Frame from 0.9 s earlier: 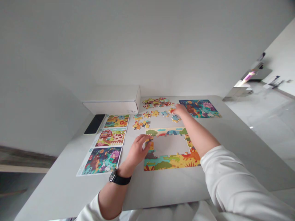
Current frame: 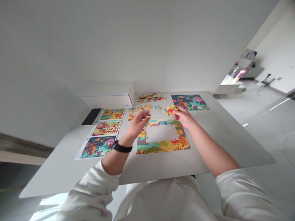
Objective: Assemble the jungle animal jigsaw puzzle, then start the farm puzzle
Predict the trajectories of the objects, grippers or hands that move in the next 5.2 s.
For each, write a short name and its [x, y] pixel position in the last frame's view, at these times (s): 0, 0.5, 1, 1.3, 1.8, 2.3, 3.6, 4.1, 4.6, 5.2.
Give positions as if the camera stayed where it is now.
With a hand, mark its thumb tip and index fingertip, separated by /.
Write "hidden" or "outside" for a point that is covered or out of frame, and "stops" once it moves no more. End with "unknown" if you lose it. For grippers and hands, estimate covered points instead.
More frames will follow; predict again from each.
orange lion puzzle piece: [171, 111] [167, 119] [164, 122] [164, 123] [168, 126] [175, 136] stops
left hand: [150, 117]/[150, 114] [161, 121]/[158, 119] [162, 122]/[158, 120] [162, 121]/[159, 120] [167, 127]/[165, 121] [169, 136]/[171, 133] [171, 142]/[173, 142] [157, 133]/[158, 125] [146, 144]/[149, 128] [143, 127]/[144, 123]
right hand: [172, 112]/[175, 112] [167, 122]/[170, 121] [166, 121]/[168, 122] [167, 121]/[168, 122] [170, 127]/[169, 124] [176, 136]/[175, 133] [179, 135]/[177, 132] [176, 133]/[172, 126] [177, 139]/[173, 126] [176, 124]/[174, 117]

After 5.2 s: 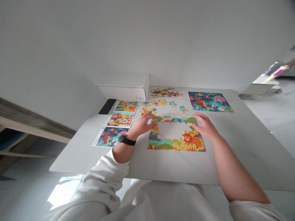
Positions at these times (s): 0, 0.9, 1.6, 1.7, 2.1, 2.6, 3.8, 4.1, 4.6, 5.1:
yellow-orange puzzle piece: [145, 111] [144, 113] [144, 114] [144, 114] [148, 111] [169, 119] [168, 120] [169, 119] [165, 120] [164, 123]
left hand: [156, 123]/[157, 119] [144, 117]/[144, 116] [142, 119]/[143, 110] [143, 119]/[143, 111] [149, 116]/[149, 107] [167, 129]/[166, 113] [169, 128]/[165, 116] [163, 121]/[160, 115] [162, 118]/[157, 115] [159, 121]/[156, 114]
right hand: [191, 124]/[189, 117] [189, 123]/[187, 118] [188, 123]/[185, 120] [188, 123]/[185, 120] [184, 121]/[183, 118] [171, 120]/[174, 127] [171, 122]/[174, 128] [171, 121]/[174, 128] [168, 124]/[170, 121] [168, 128]/[166, 123]

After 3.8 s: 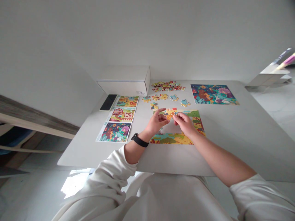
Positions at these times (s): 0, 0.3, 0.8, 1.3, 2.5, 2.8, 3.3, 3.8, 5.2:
yellow-orange puzzle piece: [170, 114] [171, 113] [167, 114] [167, 118] [162, 120] stops
left hand: [171, 122]/[166, 110] [165, 115]/[162, 109] [164, 112]/[159, 109] [161, 115]/[158, 108] [158, 118]/[157, 115] [158, 119]/[162, 117] [162, 123]/[163, 118] [161, 123]/[163, 118] [156, 115]/[159, 111]
right hand: [173, 115]/[176, 122] [174, 114]/[177, 121] [171, 118]/[173, 115] [170, 123]/[168, 117] [169, 123]/[164, 122] [169, 124]/[164, 122] [169, 124]/[164, 122] [189, 114]/[185, 107] [195, 112]/[192, 110]

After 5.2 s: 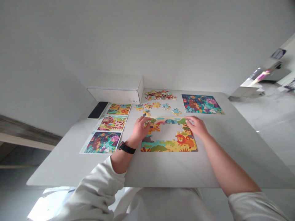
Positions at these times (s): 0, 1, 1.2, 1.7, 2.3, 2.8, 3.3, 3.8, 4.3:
light blue puzzle piece: [166, 107] [167, 108] [167, 109] [183, 116] [174, 124] [175, 127] [176, 124] [178, 123] [179, 126]
left hand: [149, 123]/[151, 120] [148, 120]/[150, 119] [148, 120]/[151, 120] [153, 117]/[154, 115] [171, 122]/[167, 122] [175, 128]/[171, 128] [173, 125]/[170, 127] [171, 129]/[173, 124] [170, 130]/[174, 129]

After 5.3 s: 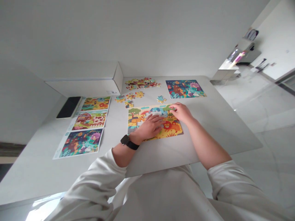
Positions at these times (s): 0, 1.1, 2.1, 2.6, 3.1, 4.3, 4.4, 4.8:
blue and yellow puzzle piece: [161, 99] [161, 99] [161, 99] [161, 99] [161, 99] [152, 98] stops
left hand: [160, 128]/[167, 123] [167, 129]/[170, 125] [133, 137]/[136, 121] [135, 131]/[136, 118] [130, 115]/[133, 114] [150, 98]/[148, 96] [152, 102]/[150, 98] [151, 98]/[148, 91]
right hand: [171, 111]/[168, 108] [167, 116]/[165, 113] [165, 127]/[162, 116] [165, 125]/[162, 115] [166, 102]/[166, 98] [153, 99]/[152, 94] [153, 99]/[151, 94] [155, 95]/[155, 92]

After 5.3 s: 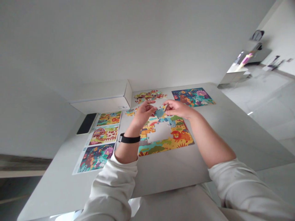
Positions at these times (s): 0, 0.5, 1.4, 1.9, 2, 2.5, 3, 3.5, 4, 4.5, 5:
blue and yellow puzzle piece: [160, 112] [160, 105] [162, 112] [165, 115] [165, 115] [167, 122] stops
left hand: [158, 108]/[155, 103] [158, 108]/[153, 103] [158, 116]/[156, 109] [160, 121]/[163, 115] [160, 121]/[163, 115] [161, 127]/[165, 124] [163, 129]/[167, 126] [162, 130]/[166, 126] [163, 130]/[167, 126] [162, 126]/[163, 121] [164, 129]/[166, 124]
right hand: [164, 114]/[162, 107] [161, 112]/[161, 106] [163, 112]/[166, 110] [166, 114]/[167, 112] [166, 115]/[166, 113] [171, 117]/[169, 118] [170, 121]/[168, 121] [170, 123]/[168, 122] [169, 124]/[169, 122] [169, 123]/[169, 121] [170, 128]/[168, 121]

